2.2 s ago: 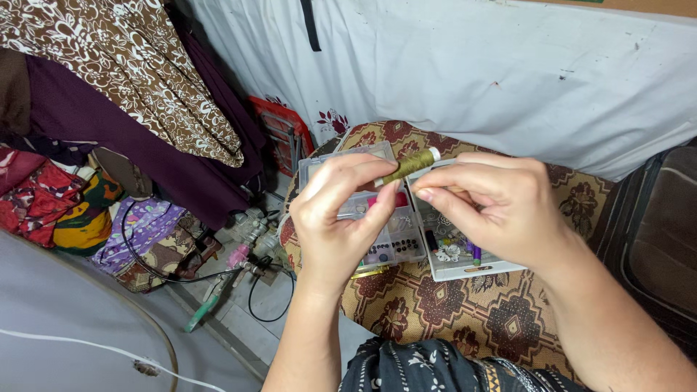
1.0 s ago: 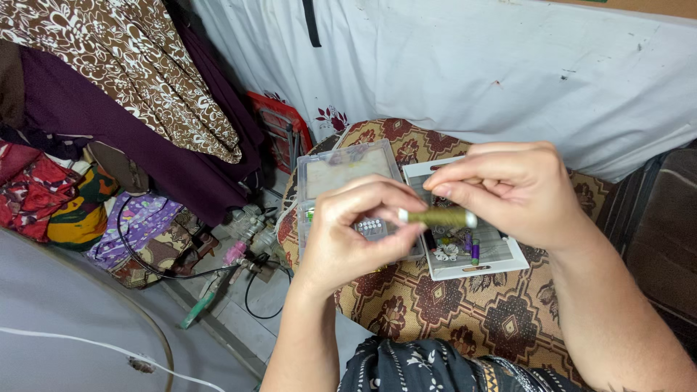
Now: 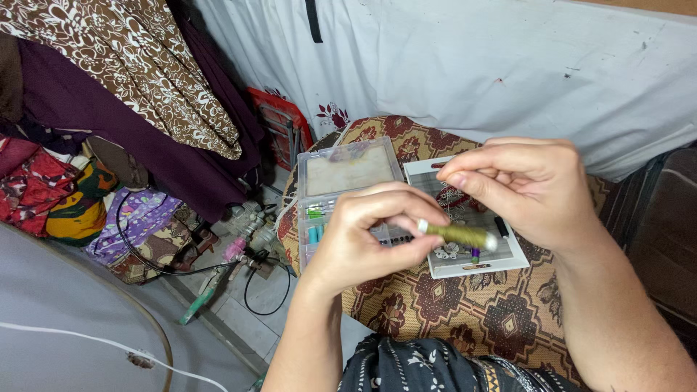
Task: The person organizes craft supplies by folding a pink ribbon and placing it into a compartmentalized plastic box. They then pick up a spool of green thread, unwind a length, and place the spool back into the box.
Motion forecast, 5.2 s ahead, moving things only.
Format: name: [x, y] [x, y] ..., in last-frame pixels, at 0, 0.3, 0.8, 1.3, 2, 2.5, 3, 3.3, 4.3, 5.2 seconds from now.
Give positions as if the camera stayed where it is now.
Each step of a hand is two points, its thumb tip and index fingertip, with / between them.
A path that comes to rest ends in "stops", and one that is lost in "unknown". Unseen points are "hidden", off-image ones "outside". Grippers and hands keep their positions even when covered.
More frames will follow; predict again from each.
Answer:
olive green thread spool: [457, 234] [399, 207] [352, 171] [259, 151] [371, 212] [376, 214] [385, 222] [378, 214] [361, 207] [360, 208]
left hand: [430, 238]/[436, 218] [378, 216]/[367, 194] [337, 192]/[320, 172] [255, 168]/[251, 152] [419, 201]/[418, 184] [413, 197]/[411, 197] [425, 206]/[419, 204] [413, 198]/[412, 196] [397, 183]/[399, 184] [396, 185]/[397, 188]
right hand: [456, 176]/[449, 165] [452, 174]/[440, 171] [407, 240]/[400, 241] [414, 211]/[409, 215] [451, 182]/[435, 184] [443, 193]/[443, 181] [450, 199]/[451, 195] [454, 193]/[455, 184] [435, 212]/[412, 184] [448, 186]/[435, 173]

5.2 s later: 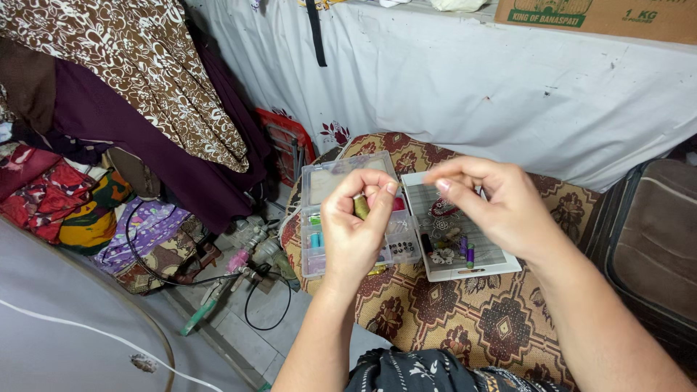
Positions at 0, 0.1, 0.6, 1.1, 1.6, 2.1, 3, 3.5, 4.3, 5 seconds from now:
olive green thread spool: [360, 206] [363, 206] [372, 210] [366, 212] [378, 213] [378, 213] [381, 215] [383, 216] [398, 221] [363, 211]
left hand: [394, 186]/[394, 188] [395, 186]/[396, 188] [404, 192]/[407, 194] [402, 189]/[402, 190] [414, 195]/[415, 191] [404, 196]/[403, 195] [413, 201]/[410, 201] [414, 206]/[410, 207] [428, 213]/[422, 214] [391, 198]/[389, 171]
right hand: [440, 188]/[428, 177] [437, 191]/[430, 170] [428, 196]/[422, 182] [432, 189]/[431, 181] [432, 192]/[433, 184] [430, 201]/[431, 191] [461, 184]/[456, 185] [461, 185]/[458, 184] [465, 188]/[463, 186] [441, 177]/[439, 173]

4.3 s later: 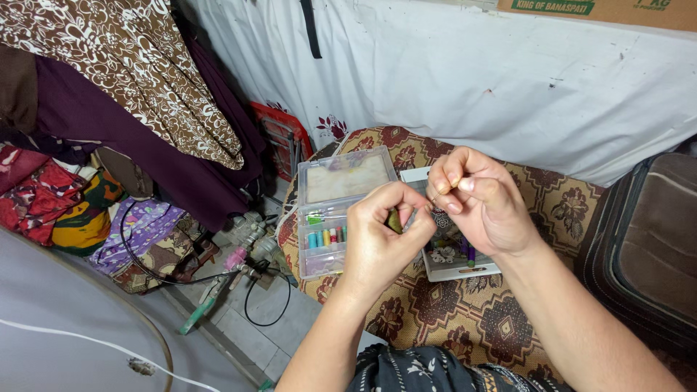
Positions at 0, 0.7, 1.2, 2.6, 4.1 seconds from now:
olive green thread spool: [393, 220] [357, 210] [378, 211] [376, 214] [369, 207]
left hand: [424, 211]/[418, 213] [386, 196]/[384, 168] [419, 192]/[416, 186] [411, 202]/[410, 203] [403, 188]/[407, 187]
right hand: [463, 185]/[460, 183] [437, 173]/[436, 169] [432, 184]/[428, 177] [459, 188]/[453, 189] [427, 187]/[418, 179]

